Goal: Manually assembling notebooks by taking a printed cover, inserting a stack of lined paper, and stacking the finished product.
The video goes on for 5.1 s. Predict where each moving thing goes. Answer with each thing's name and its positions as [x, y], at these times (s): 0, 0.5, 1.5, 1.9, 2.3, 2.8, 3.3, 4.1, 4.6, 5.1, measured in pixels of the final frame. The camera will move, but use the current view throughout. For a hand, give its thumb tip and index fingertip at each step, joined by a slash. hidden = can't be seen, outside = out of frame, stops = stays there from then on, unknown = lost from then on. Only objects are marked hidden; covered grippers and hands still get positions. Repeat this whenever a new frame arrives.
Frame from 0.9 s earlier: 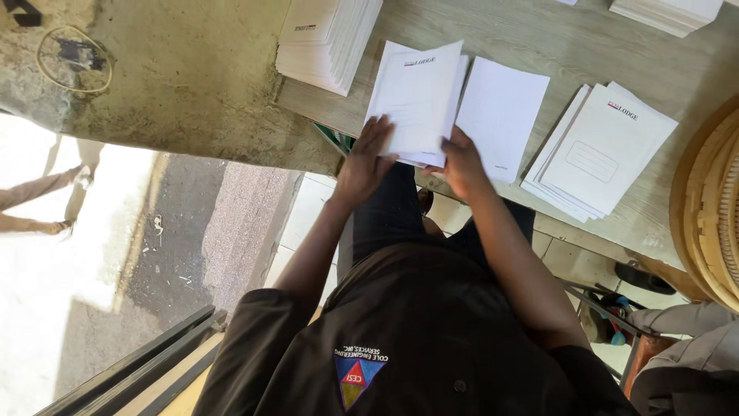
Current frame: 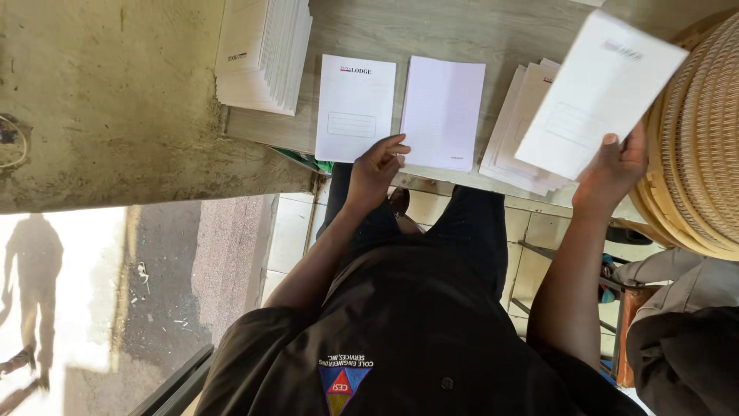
white printed notebook cover: [600, 96] [547, 120] [547, 120] [547, 120] [547, 120] [547, 120] [547, 120] [547, 120] hidden hidden
white printed notebook cover: [354, 107] [354, 107] [354, 107] [354, 107] [354, 107] [354, 107] [353, 102] [606, 95] [549, 118] [549, 118]
bundle of lined paper: [442, 112] [442, 112] [442, 112] [444, 106] [442, 122] [458, 118] [375, 157] hidden hidden hidden
left hand: [400, 158]/[403, 136] [413, 153]/[400, 122] [410, 123]/[404, 106] [413, 131]/[407, 101] [382, 161]/[373, 124] [338, 153]/[335, 122] [339, 158]/[330, 137] [414, 156]/[419, 136] [408, 146]/[396, 123] [413, 150]/[402, 118]
right hand: [601, 134]/[624, 108] [454, 158]/[461, 140] [457, 160]/[459, 145] [465, 153]/[474, 140] [463, 161]/[460, 159] [476, 152]/[473, 151] [381, 138]/[376, 132] [612, 126]/[643, 101] [454, 153]/[464, 138] [447, 163]/[463, 141]

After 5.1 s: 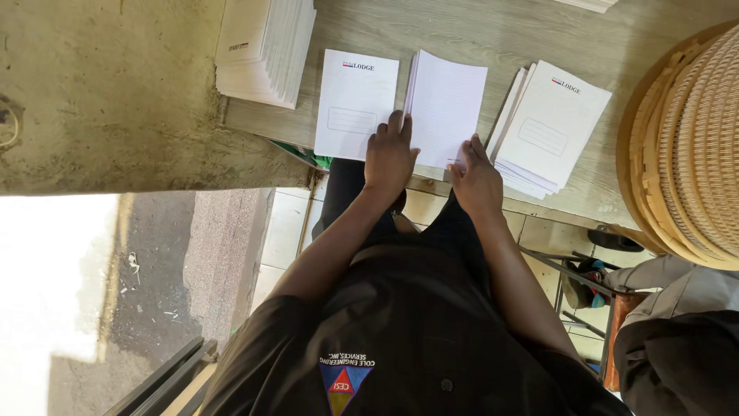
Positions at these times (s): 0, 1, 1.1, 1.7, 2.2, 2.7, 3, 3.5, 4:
white printed notebook cover: [357, 104] [357, 104] [357, 104] [361, 101] [400, 118] [560, 121] stops
bundle of lined paper: [446, 109] [483, 106] [481, 107] [394, 101] hidden hidden hidden hidden hidden
bundle of lined paper: hidden [407, 120] [407, 120] [407, 120] [407, 120] [407, 120] [407, 120] [459, 105] [466, 99]
left hand: [416, 151]/[407, 119] [334, 159]/[340, 107] [336, 158]/[339, 109] [344, 155]/[335, 127] [373, 148]/[363, 121] [396, 147]/[395, 123] [409, 150]/[401, 124] [412, 146]/[415, 124] [343, 166]/[343, 101]
right hand: [450, 166]/[466, 145] [498, 150]/[493, 147] [497, 149]/[492, 146] [394, 135]/[386, 132] [440, 145]/[453, 118] [590, 149]/[600, 126] [468, 160]/[477, 140] [455, 159]/[481, 138] [498, 150]/[494, 151]

